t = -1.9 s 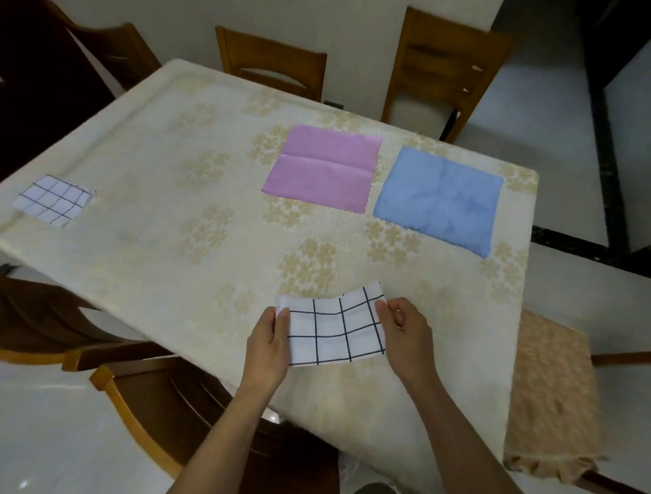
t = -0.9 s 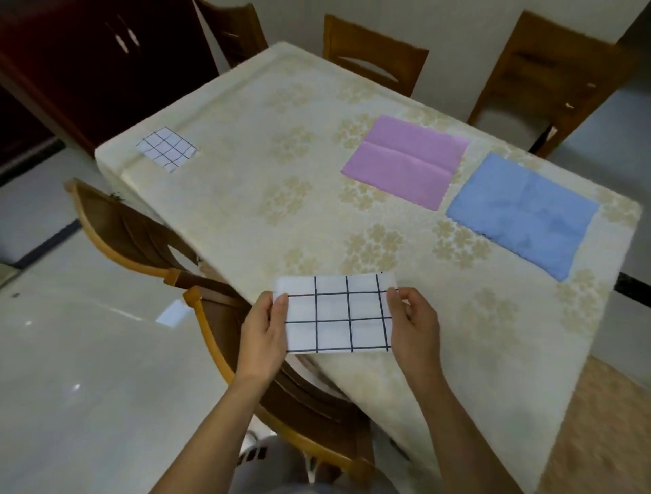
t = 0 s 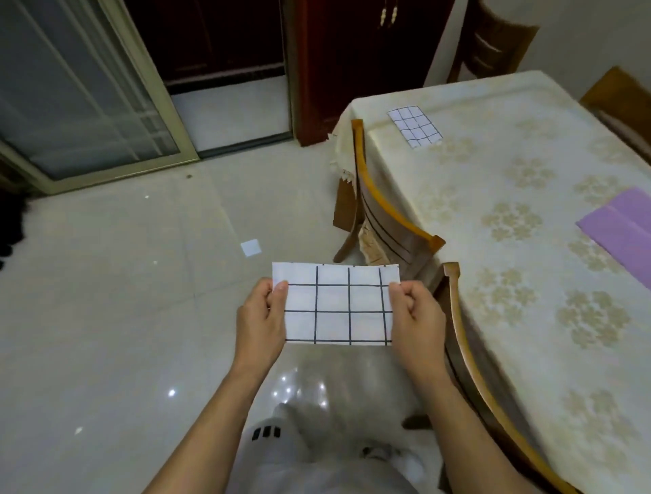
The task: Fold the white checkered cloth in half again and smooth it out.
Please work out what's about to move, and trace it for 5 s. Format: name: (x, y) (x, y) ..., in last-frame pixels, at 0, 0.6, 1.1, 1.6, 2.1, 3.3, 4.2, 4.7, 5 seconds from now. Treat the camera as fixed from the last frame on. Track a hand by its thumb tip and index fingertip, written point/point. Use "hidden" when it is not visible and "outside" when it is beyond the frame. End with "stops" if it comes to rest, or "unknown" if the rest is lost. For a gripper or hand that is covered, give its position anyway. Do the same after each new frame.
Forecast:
white checkered cloth: (337, 304) (217, 282) (215, 210) (251, 139) (253, 106) (356, 73) (415, 119) (411, 134) (410, 135)
left hand: (282, 284)/(277, 309) (149, 274)/(140, 302) (158, 198)/(152, 216) (206, 121)/(203, 135) (215, 84)/(214, 96) (344, 41)/(335, 40) (410, 90)/(404, 92) (409, 105)/(403, 105) (407, 107)/(403, 101)
right hand: (396, 285)/(389, 299) (263, 250)/(262, 267) (253, 178)/(254, 191) (287, 112)/(286, 122) (285, 83)/(284, 92) (383, 64)/(375, 71) (444, 119)/(438, 123) (437, 136)/(431, 142) (434, 138)/(431, 142)

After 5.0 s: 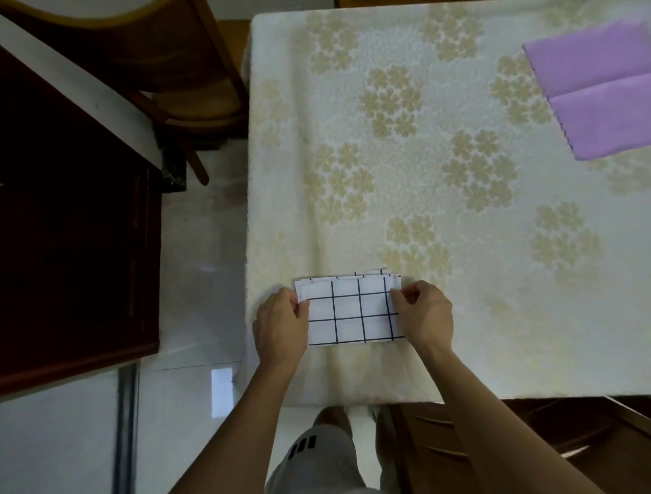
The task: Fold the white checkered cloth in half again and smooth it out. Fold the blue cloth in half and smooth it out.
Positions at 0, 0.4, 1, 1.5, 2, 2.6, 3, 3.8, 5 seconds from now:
left hand: (302, 301)/(295, 313) (310, 286)/(298, 266) (433, 278)/(422, 188) outside outside outside outside outside outside
right hand: (396, 290)/(402, 298) (416, 286)/(422, 275) (483, 293)/(532, 208) outside outside unknown

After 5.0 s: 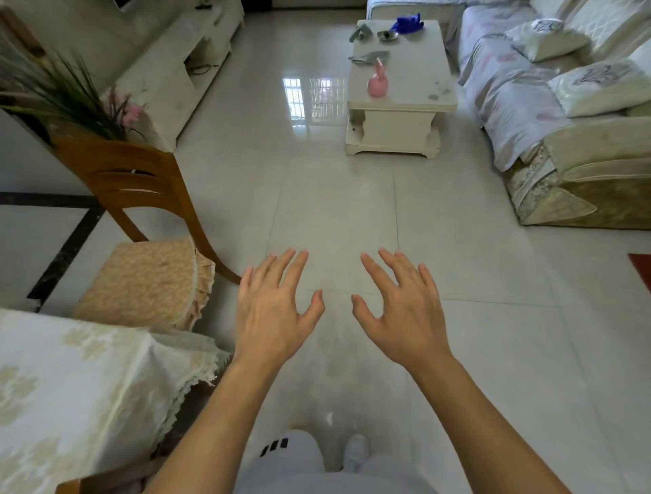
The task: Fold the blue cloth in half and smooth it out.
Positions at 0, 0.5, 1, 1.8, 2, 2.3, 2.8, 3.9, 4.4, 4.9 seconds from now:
left hand: (317, 291)/(299, 255) (289, 205)/(275, 186) (235, 126)/(223, 114) (222, 64)/(210, 60) (223, 51)/(210, 48) (214, 48)/(202, 47) (165, 47)/(150, 46) (47, 51)/(27, 54) outside outside
right hand: (357, 296)/(368, 258) (316, 213)/(324, 190) (253, 131)/(261, 117) (245, 73)/(246, 64) (246, 59)/(246, 52) (234, 50)/(231, 43) (184, 46)/(179, 42) (65, 51)/(55, 49) outside outside

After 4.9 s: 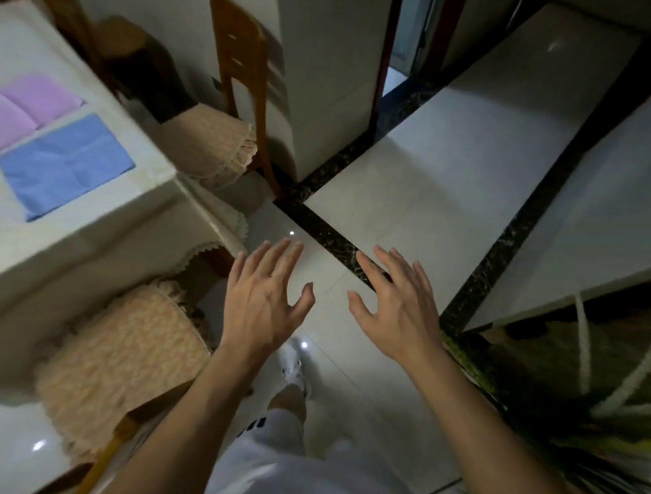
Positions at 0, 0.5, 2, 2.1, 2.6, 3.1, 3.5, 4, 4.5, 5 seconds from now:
blue cloth: (64, 164) (64, 164) (64, 164) (64, 164) (64, 164) (64, 164) (64, 164) (58, 160) (61, 160) (55, 146)
left hand: (312, 283)/(296, 245) (160, 192)/(146, 175) (41, 152)/(16, 154) (46, 168)/(18, 165) (42, 219)/(28, 205) (36, 213)/(34, 209) (35, 202)/(34, 205) (29, 196)/(24, 197) (34, 202)/(31, 200) (30, 184)/(31, 187)
right hand: (355, 292)/(364, 256) (213, 177)/(217, 151) (75, 105)/(67, 105) (76, 112)/(68, 111) (105, 156)/(99, 151) (105, 166)/(106, 171) (107, 165)/(108, 170) (103, 164)/(107, 166) (117, 163)/(119, 163) (106, 131)/(111, 134)

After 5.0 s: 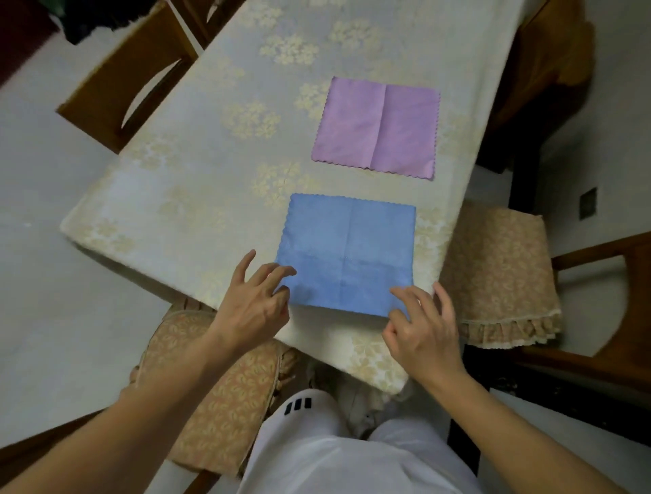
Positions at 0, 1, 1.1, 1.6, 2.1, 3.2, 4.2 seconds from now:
left hand: (276, 299)/(274, 302) (295, 227)/(295, 228) (295, 227)/(297, 227) (300, 213)/(304, 215) (299, 214)/(302, 209) (324, 252)/(309, 220) (296, 258)/(277, 259)
right hand: (400, 316)/(402, 322) (413, 227)/(411, 233) (410, 226)/(407, 228) (401, 224)/(397, 224) (400, 228)/(394, 224) (363, 251)/(381, 220) (371, 220)/(360, 195)

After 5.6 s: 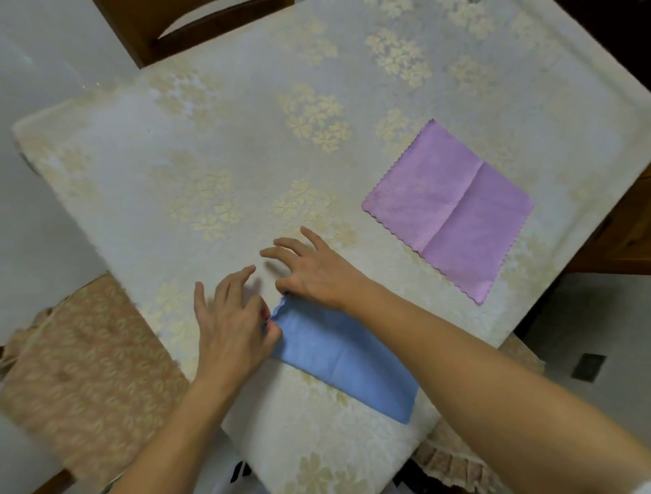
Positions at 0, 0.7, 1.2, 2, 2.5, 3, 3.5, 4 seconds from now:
blue cloth: (341, 353) (317, 308) (340, 327) (339, 326) (340, 329) (331, 332) stops
left hand: (263, 327)/(258, 326) (245, 255)/(243, 251) (288, 292)/(287, 292) (335, 385)/(334, 383) (342, 368)/(325, 330) (334, 342)/(308, 300) (339, 347)/(309, 303) (339, 355)/(298, 310)
right hand: (292, 289)/(294, 290) (315, 239)/(313, 236) (360, 257)/(362, 262) (398, 339)/(397, 339) (383, 348)/(374, 323) (334, 329)/(339, 282) (325, 329)/(326, 282) (337, 329)/(344, 280)

